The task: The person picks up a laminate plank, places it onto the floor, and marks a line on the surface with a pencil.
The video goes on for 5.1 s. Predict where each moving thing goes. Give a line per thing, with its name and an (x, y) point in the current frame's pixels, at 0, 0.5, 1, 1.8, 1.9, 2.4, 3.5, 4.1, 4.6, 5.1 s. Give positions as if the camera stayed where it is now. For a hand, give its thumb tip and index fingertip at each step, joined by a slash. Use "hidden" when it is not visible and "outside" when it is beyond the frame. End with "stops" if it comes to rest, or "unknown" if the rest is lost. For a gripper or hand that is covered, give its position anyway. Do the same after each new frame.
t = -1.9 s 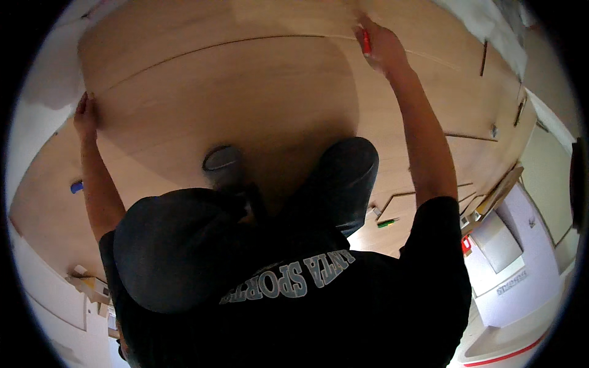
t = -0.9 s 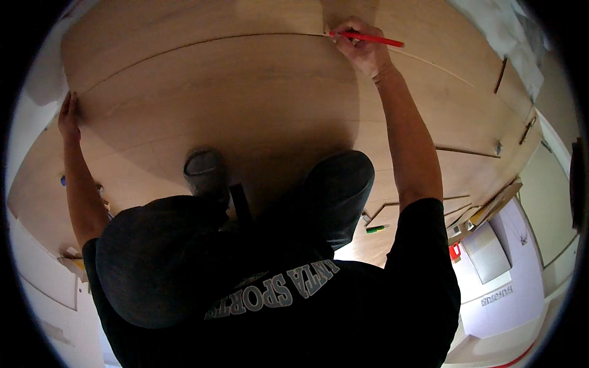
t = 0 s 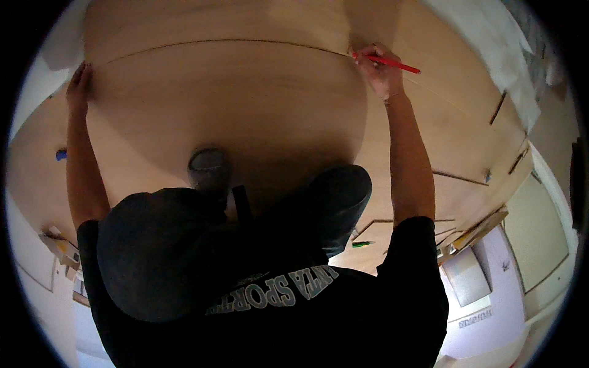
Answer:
light wood laminate plank: (276, 17) outside outside outside outside (238, 93) hidden (159, 133) (129, 252) (137, 299)
red pencil: (386, 62) (392, 105) (355, 169) (360, 176) (360, 175) (388, 116) hidden (264, 39) (360, 138) (313, 177)
left hand: (86, 69)/(84, 65) (101, 55)/(96, 51) (108, 90)/(107, 80) (103, 39)/(102, 41) (100, 38)/(103, 43) (92, 163)/(107, 166) (53, 279)/(40, 254) (111, 128)/(117, 118) (122, 139)/(129, 139) unknown
right hand: (357, 55)/(359, 53) (378, 86)/(378, 77) (349, 155)/(354, 144) (358, 158)/(359, 146) (357, 158)/(359, 146) (395, 103)/(380, 95) unknown

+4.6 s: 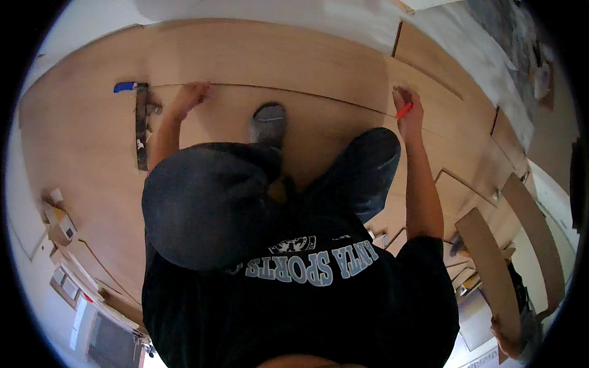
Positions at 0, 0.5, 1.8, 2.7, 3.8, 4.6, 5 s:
light wood laminate plank: (290, 58) (266, 44) stops
red pencil: (404, 110) (368, 145) (403, 153) (315, 104) (352, 55) (368, 60) (362, 58)
right hand: (395, 92)/(398, 88) (372, 111)/(373, 104) (400, 139)/(402, 129) (301, 102)/(301, 98) (347, 49)/(347, 48) (358, 53)/(359, 53) (352, 52)/(352, 51)

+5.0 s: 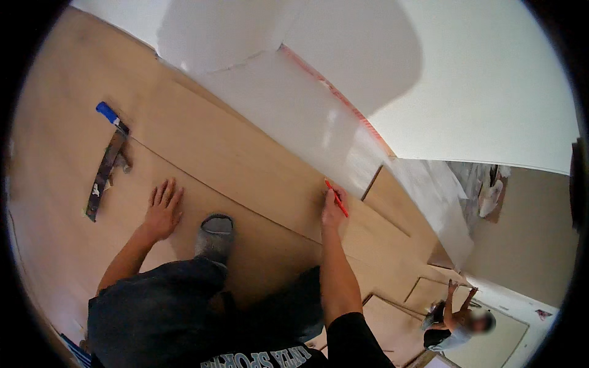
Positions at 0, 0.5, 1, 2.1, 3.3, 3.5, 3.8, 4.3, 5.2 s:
light wood laminate plank: (274, 182) (255, 173) (257, 181) (251, 177) (224, 156) (218, 157) (199, 143) (196, 135) (198, 132)
red pencil: (337, 198) (335, 201) (305, 205) (285, 202) (258, 191) (258, 193) (270, 198) (269, 198) (280, 196)
blue-handled hammer: (115, 121) (115, 121) (115, 121) (115, 121) (111, 126) (103, 126) (105, 123) (102, 130) (100, 120)
black metal pull bar: (104, 175) (104, 175) (104, 175) (104, 175) (98, 157) (91, 159) (92, 170) (94, 182) (92, 187)
left hand: (180, 216)/(180, 190) (177, 196)/(170, 168) (159, 172)/(152, 146) (150, 144)/(145, 112) (125, 169)/(127, 144) (128, 162)/(133, 143) (130, 155)/(132, 145) (123, 173)/(124, 158) (128, 137)/(131, 117)
right hand: (330, 190)/(330, 188) (334, 189)/(329, 185) (297, 192)/(303, 186) (272, 204)/(296, 192) (237, 197)/(265, 180) (238, 197)/(269, 180) (246, 201)/(278, 183) (248, 204)/(280, 185) (262, 204)/(292, 182)

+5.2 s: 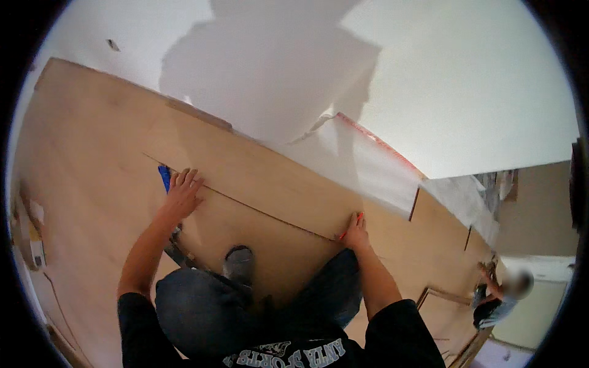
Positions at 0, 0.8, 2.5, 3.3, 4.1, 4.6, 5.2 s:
light wood laminate plank: (281, 189) (266, 185) (267, 182) (268, 182) (265, 180) stops
red pencil: (351, 226) (355, 231) (353, 230) (354, 229) (313, 186) (315, 182) (313, 180)
left hand: (202, 200)/(201, 181) (217, 196)/(211, 169) stops
right hand: (336, 236)/(357, 213) (338, 239)/(358, 216) (337, 237)/(357, 216) (337, 236)/(357, 215) (307, 178)/(309, 173) (307, 174)/(307, 172) (306, 174)/(306, 171)

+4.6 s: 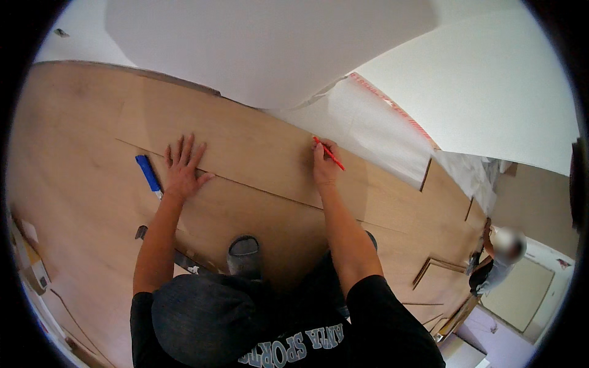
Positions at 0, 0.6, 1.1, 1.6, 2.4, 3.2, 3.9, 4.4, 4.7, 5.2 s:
red pencil: (329, 153) (326, 150) (327, 151) (326, 154) (322, 161) (316, 166) (312, 169) (308, 172) (306, 174) (303, 177)
right hand: (318, 145)/(319, 141) (317, 144)/(317, 140) (318, 144)/(317, 142) (317, 147)/(317, 144) (312, 153)/(313, 150) (307, 159)/(307, 156) (302, 162)/(303, 159) (299, 166)/(299, 164) (296, 167)/(296, 163) (291, 170)/(292, 166)

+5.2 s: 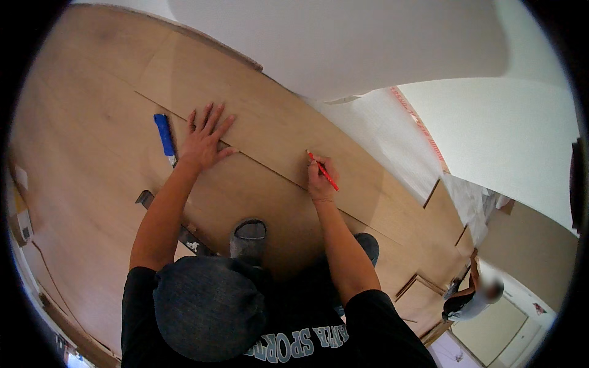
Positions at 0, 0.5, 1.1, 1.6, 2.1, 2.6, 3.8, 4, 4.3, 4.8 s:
red pencil: (323, 171) (316, 173) (306, 177) (297, 178) (285, 181) (290, 178) (279, 180) (281, 181) (281, 180) (288, 180)
right hand: (313, 162)/(314, 158) (307, 164)/(308, 161) (296, 168)/(297, 165) (286, 169)/(287, 167) (274, 171)/(274, 168) (277, 169)/(279, 167) (267, 172)/(269, 169) (268, 173)/(270, 170) (269, 172)/(270, 168) (276, 173)/(277, 170)

